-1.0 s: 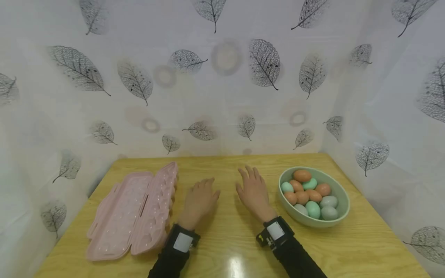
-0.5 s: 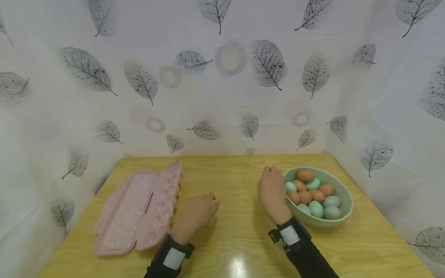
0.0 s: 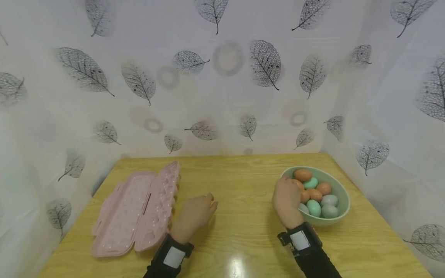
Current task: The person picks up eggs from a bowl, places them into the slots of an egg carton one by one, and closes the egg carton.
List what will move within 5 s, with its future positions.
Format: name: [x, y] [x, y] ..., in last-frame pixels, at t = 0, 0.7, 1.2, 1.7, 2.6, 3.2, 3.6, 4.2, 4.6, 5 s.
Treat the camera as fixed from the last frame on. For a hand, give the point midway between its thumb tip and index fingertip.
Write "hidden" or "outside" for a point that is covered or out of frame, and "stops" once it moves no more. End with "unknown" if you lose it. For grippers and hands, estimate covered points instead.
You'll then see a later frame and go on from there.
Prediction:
light green bowl: [315, 196] [302, 198] [281, 206] [266, 213] stops
pink plastic egg carton: [141, 210] [141, 210] [141, 210] [141, 210] [141, 210] [142, 210] [144, 210] [157, 219] [164, 220] [167, 221]
brown egg: [302, 175] [289, 177] [267, 184] [251, 192] stops
mint green egg: [311, 183] [298, 185] [276, 191] [260, 198] stops
left hand: [213, 204] [204, 199] [204, 197] [204, 198] [128, 170] [123, 182] [124, 178] [135, 180] [142, 175] [144, 176]
right hand: [284, 188] [272, 193] [253, 204] [239, 221] stops

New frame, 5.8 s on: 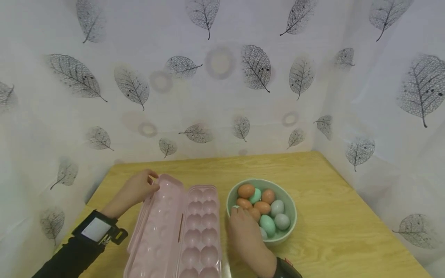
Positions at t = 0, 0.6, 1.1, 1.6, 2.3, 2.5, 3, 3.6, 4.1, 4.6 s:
brown egg: [246, 191] [246, 191] [246, 191] [246, 191] [243, 192] [243, 192] [244, 189] [239, 185] [226, 182] [200, 180]
right hand: [234, 221] [232, 223] [237, 203] [247, 185] [242, 191] [242, 193] [243, 194] [237, 189] [224, 185] [198, 184]

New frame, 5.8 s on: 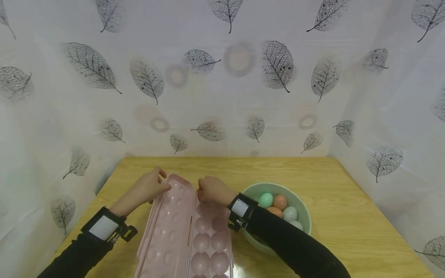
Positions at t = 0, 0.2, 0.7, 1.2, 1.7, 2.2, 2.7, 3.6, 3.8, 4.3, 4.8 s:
right hand: [201, 193] [202, 194] [204, 194] [203, 193] [212, 189] [230, 190] [253, 193] [263, 200] [264, 202] [262, 211] [262, 202]

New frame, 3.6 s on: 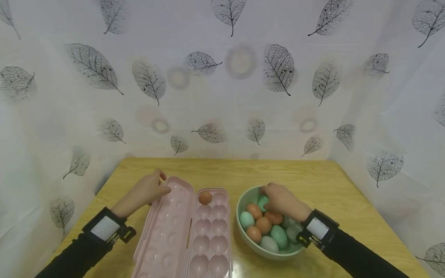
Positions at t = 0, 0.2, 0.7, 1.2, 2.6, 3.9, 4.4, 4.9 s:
mint green egg: [264, 203] [264, 203] [263, 207] [264, 203] [266, 196] [240, 184] [222, 186] [219, 193]
right hand: [263, 203] [264, 204] [261, 213] [262, 205] [265, 200] [239, 185] [221, 189] [219, 197]

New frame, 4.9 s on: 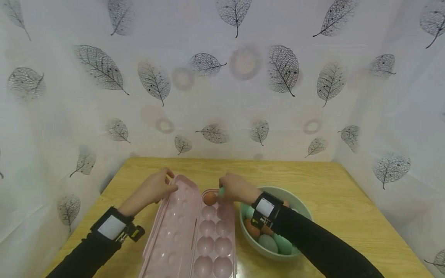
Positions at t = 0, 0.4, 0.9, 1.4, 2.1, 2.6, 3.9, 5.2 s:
pale green egg: [250, 212] [250, 212] [250, 212] [250, 212] [250, 212] [250, 212] [252, 212] [256, 203]
right hand: [222, 197] [223, 199] [223, 198] [224, 192] [232, 194] [248, 199] [252, 215] [252, 206]

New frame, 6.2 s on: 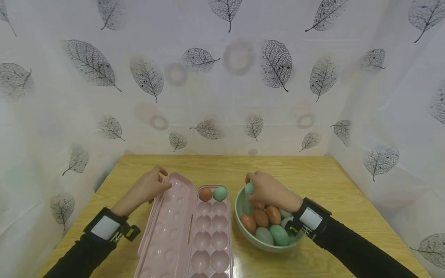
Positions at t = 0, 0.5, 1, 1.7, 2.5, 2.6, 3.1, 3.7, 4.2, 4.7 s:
pale green egg: [250, 188] [240, 187] [214, 194] [203, 201] [203, 207] stops
right hand: [250, 194] [238, 192] [212, 198] [199, 204] [203, 207] [203, 207] [203, 207] [201, 200] [207, 198] [222, 197]

